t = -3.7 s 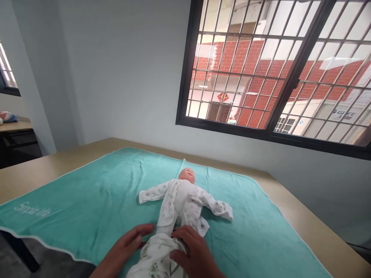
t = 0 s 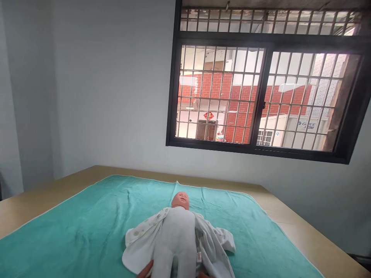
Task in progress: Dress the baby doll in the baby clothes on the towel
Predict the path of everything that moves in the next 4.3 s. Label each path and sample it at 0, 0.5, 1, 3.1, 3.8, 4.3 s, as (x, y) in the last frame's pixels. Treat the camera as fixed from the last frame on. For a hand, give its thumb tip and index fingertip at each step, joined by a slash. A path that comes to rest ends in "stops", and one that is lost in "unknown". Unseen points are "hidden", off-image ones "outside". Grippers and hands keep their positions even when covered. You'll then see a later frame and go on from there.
white printed baby pants: hidden (178, 270) (178, 263) (183, 257) stops

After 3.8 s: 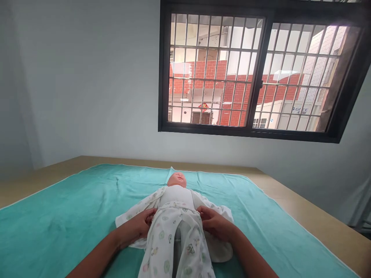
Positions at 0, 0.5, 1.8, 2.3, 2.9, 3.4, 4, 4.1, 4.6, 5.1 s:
white printed baby pants: (176, 239) (177, 238) (181, 239) (178, 241) (178, 245) (179, 242) (178, 230) (178, 229) (178, 227) (178, 225)
left hand: (156, 235)/(168, 212) (158, 227)/(167, 213) (161, 225)/(159, 217) (154, 218)/(158, 215) (161, 210)/(160, 211) (159, 197)/(160, 203) (162, 201)/(158, 210) (161, 203)/(157, 212) (159, 224)/(161, 215) (163, 211)/(158, 211)
right hand: (200, 227)/(197, 218) (197, 225)/(198, 216) (194, 217)/(199, 213) (196, 215)/(198, 212) (195, 207)/(196, 212) (196, 201)/(197, 209) (194, 201)/(195, 208) (194, 201)/(197, 210) (194, 216)/(195, 210) (192, 211)/(195, 208)

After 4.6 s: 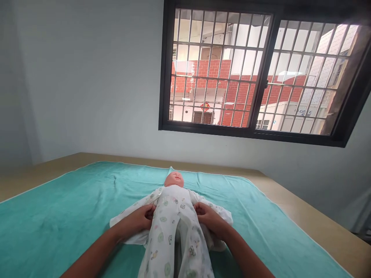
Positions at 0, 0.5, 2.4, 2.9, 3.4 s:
left hand: (156, 228)/(158, 218) (160, 213)/(155, 214) (168, 212)/(167, 211) (171, 211)/(171, 209) (167, 208)/(169, 208)

